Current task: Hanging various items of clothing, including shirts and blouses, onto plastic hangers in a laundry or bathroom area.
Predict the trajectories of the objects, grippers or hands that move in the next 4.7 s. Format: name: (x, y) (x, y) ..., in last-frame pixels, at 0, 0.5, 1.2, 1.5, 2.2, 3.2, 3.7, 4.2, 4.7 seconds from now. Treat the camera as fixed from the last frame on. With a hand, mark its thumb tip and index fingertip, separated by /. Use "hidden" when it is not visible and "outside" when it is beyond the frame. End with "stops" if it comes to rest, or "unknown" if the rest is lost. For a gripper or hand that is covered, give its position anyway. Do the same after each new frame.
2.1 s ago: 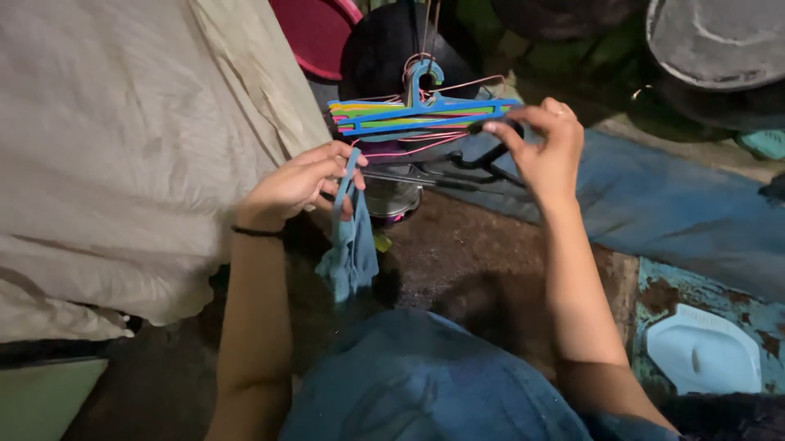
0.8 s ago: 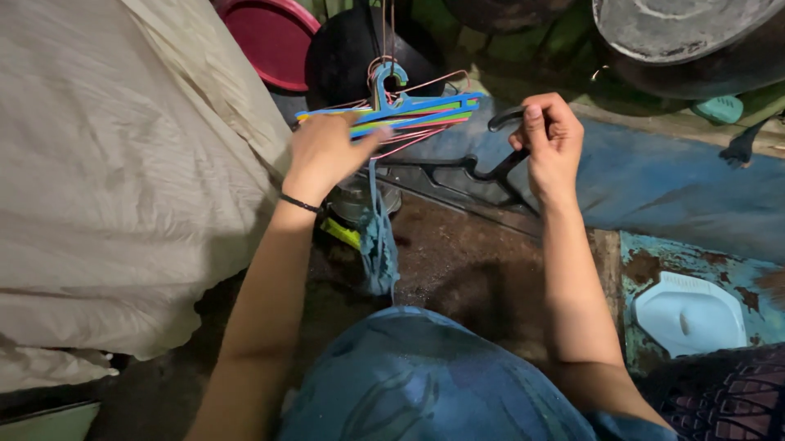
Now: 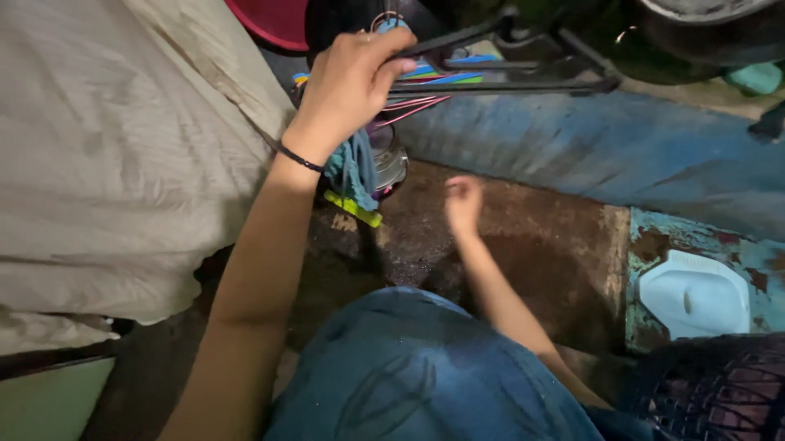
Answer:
blue camisole top: (353, 172) (349, 218) (383, 177) (389, 184) (356, 187) (351, 237) (316, 212) (214, 174) (8, 190)
black plastic hanger: (503, 59) (467, 49) (383, 118) (396, 103) (364, 104) (354, 166) (320, 90) (40, 23) hidden
left hand: (410, 61)/(407, 44) (350, 64)/(346, 42) (317, 132)/(312, 119) (325, 117)/(319, 104) (271, 120)/(272, 110) (300, 87)/(309, 55) (253, 123)/(288, 110) outside unknown
right hand: (453, 185)/(452, 183) (403, 230)/(399, 228) (485, 111)/(479, 108) (487, 115)/(486, 101) (451, 131)/(453, 129) (318, 139)/(277, 72) (307, 74)/(323, 12) (149, 4)/outside unknown

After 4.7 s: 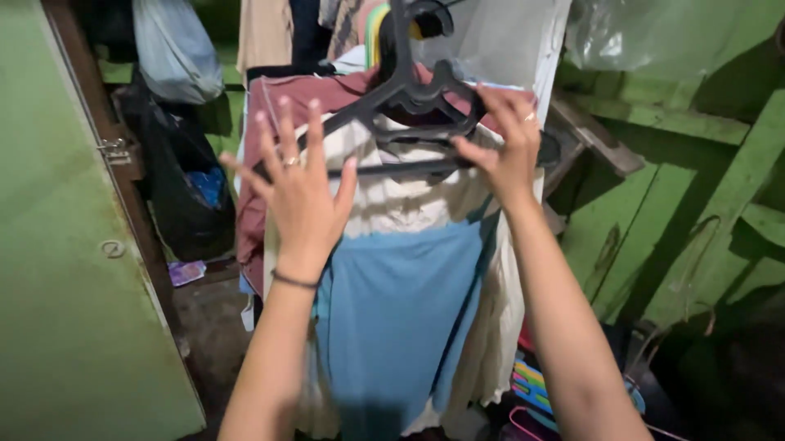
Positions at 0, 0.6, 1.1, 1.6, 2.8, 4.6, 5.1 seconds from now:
blue camisole top: (395, 325) (429, 305) (455, 313) stops
black plastic hanger: (405, 123) (427, 130) hidden hidden hidden hidden hidden
left hand: (353, 161)/(314, 105) (406, 183)/(375, 131) unknown
right hand: (456, 143)/(484, 91) (484, 164)/(509, 116) outside unknown

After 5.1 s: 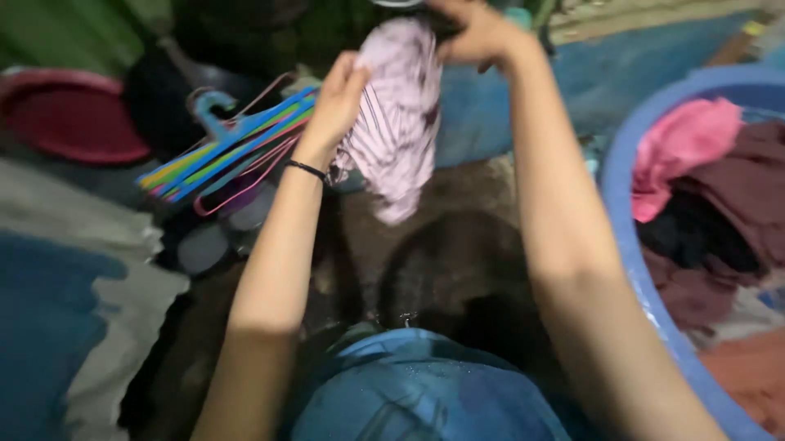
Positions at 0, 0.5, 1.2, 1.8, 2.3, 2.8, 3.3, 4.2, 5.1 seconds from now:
pink striped shirt: (392, 116) (344, 184) (324, 152) (332, 195) (335, 207) (329, 219) (324, 235) (318, 264) (303, 236)
blue plastic hanger: (233, 137) (233, 137) (233, 137) (233, 137) (233, 137) (233, 137) (233, 137) (232, 135) (250, 156)
left hand: (363, 66)/(370, 58) (287, 145)/(293, 151) (258, 161)/(261, 163) (240, 180)/(237, 165) (296, 196)/(296, 178) (301, 193)/(296, 175) (293, 218)/(306, 216) (282, 262)/(291, 254) (260, 206)/(267, 198)
right hand: (419, 75)/(396, 20) (354, 156)/(361, 136) (363, 113)/(378, 101) (366, 97)/(361, 86) (350, 138)/(336, 141) (338, 178)/(298, 143) (331, 193)/(308, 187) (284, 125)/(276, 118) (308, 154)/(313, 157)

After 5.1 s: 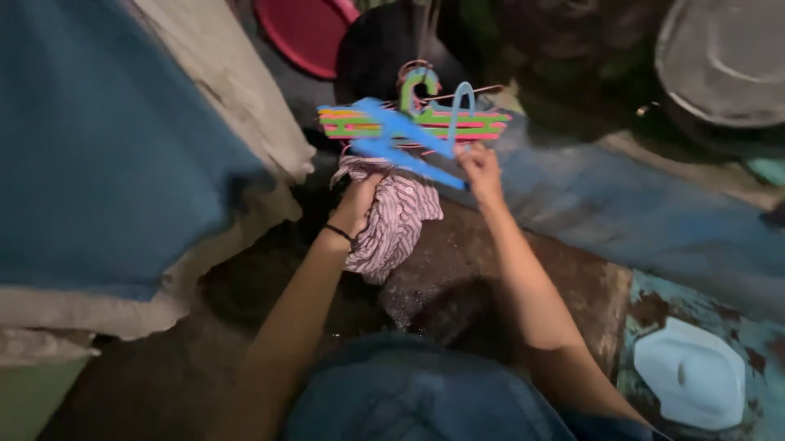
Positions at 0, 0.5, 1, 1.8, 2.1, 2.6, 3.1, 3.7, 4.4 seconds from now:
pink striped shirt: (395, 220) (406, 198) (417, 169) (448, 168) (456, 186) (448, 199) (399, 208) (347, 148) (421, 200)
blue plastic hanger: (423, 141) (397, 153) (427, 240) (514, 204) (533, 213) (542, 201) (527, 244) (421, 216) (443, 219)
left hand: (384, 169)/(394, 165) (417, 147)/(416, 152) (434, 143)/(436, 134) (399, 120)/(401, 87) (416, 125)/(415, 109) (410, 150)/(407, 128) (435, 103)/(435, 95) (439, 148)/(459, 122) (411, 132)/(432, 77)
right hand: (457, 155)/(458, 158) (434, 146)/(429, 148) (456, 205)/(458, 166) (510, 183)/(526, 176) (528, 193)/(536, 188) (534, 208)/(549, 204) (559, 224)/(555, 223) (440, 173)/(439, 175) (467, 176)/(470, 171)

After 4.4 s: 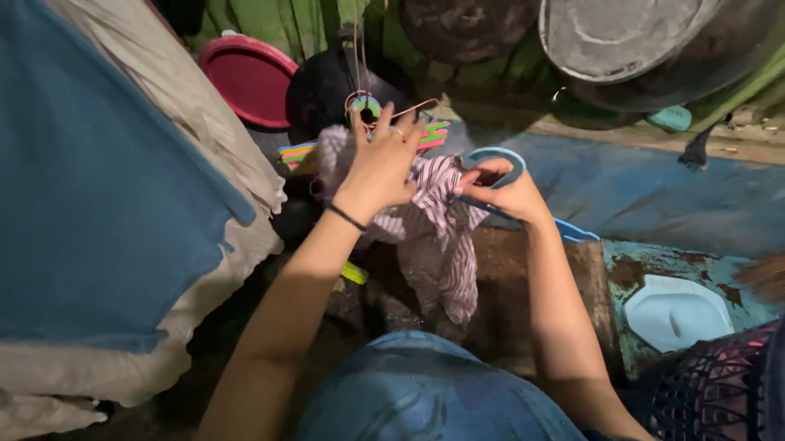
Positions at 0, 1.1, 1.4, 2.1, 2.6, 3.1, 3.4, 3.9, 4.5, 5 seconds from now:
pink striped shirt: (432, 220) (390, 200) (397, 207) (388, 197) (405, 191) (409, 197) (410, 203) (408, 220) (407, 232) (413, 239)
blue plastic hanger: (491, 202) (446, 148) (447, 172) (412, 179) (419, 158) (415, 170) (398, 174) (388, 184) (414, 193) (420, 205)
left hand: (409, 164)/(417, 115) (355, 143)/(368, 124) (351, 155)/(353, 138) (334, 173)/(344, 158) (365, 171)/(365, 158) (354, 178)/(355, 165) (338, 182)/(342, 170) (324, 195)/(321, 182) (377, 201)/(363, 167) (361, 200)/(367, 203)
right hand: (463, 190)/(464, 185) (454, 192)/(456, 184) (433, 225)/(424, 211) (489, 162)/(494, 153) (451, 151)/(469, 123) (502, 175)/(518, 143) (505, 179)/(518, 155) (520, 196)/(547, 153) (464, 202)/(470, 190) (468, 218)/(465, 204)

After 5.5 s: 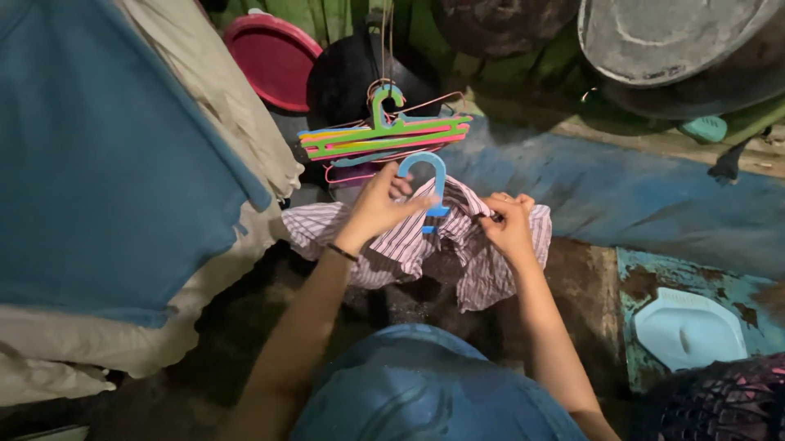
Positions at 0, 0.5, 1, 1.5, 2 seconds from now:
pink striped shirt: (423, 239) (402, 246) (400, 247) (400, 247) (407, 256)
blue plastic hanger: (435, 211) (431, 209) (418, 220) (422, 226) (421, 228)
left hand: (429, 202)/(407, 178) (425, 191)/(418, 200) (415, 187)/(410, 197) (416, 207)/(409, 191) (418, 200)/(399, 189)
right hand: (480, 220)/(477, 209) (439, 208)/(447, 194) (429, 203)/(433, 194) (436, 200)/(431, 201) (437, 202)/(451, 206)

